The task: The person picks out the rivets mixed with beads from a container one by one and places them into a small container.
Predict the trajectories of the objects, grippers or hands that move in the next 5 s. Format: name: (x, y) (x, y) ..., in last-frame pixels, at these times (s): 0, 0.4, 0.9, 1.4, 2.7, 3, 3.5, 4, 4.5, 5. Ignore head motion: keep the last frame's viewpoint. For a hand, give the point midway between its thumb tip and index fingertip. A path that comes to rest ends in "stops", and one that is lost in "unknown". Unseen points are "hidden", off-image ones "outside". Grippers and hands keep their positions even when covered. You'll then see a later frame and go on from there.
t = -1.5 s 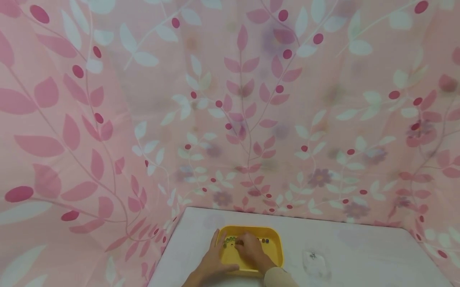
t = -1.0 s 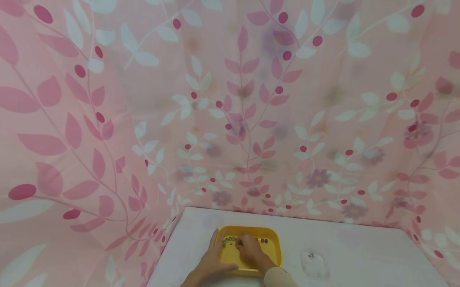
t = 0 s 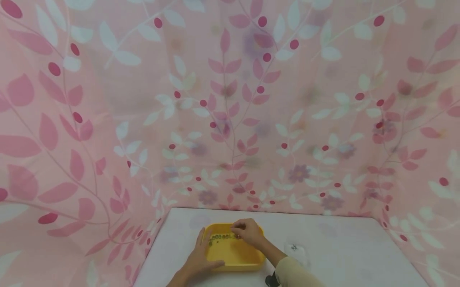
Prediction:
small metal rivet: (232, 230) (244, 223) (262, 224) (283, 227) (297, 241) (297, 241) hidden hidden hidden hidden
right hand: (229, 231) (242, 226) (260, 225) (283, 229) (297, 242) (296, 242) (299, 231) (291, 224) (278, 224) (264, 224)

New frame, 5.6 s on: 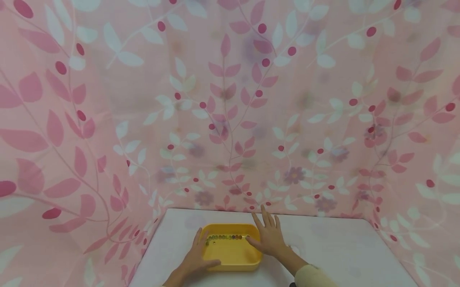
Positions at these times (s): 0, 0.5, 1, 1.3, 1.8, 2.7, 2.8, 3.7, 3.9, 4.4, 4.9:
small metal rivet: (214, 242) (214, 242) (214, 242) (214, 242) hidden hidden hidden hidden (221, 242) (240, 232) (269, 230)
right hand: (248, 227) (231, 231) (219, 236) (214, 239) (212, 245) (211, 251) (211, 251) (216, 250) (220, 245) (238, 236) (267, 233)

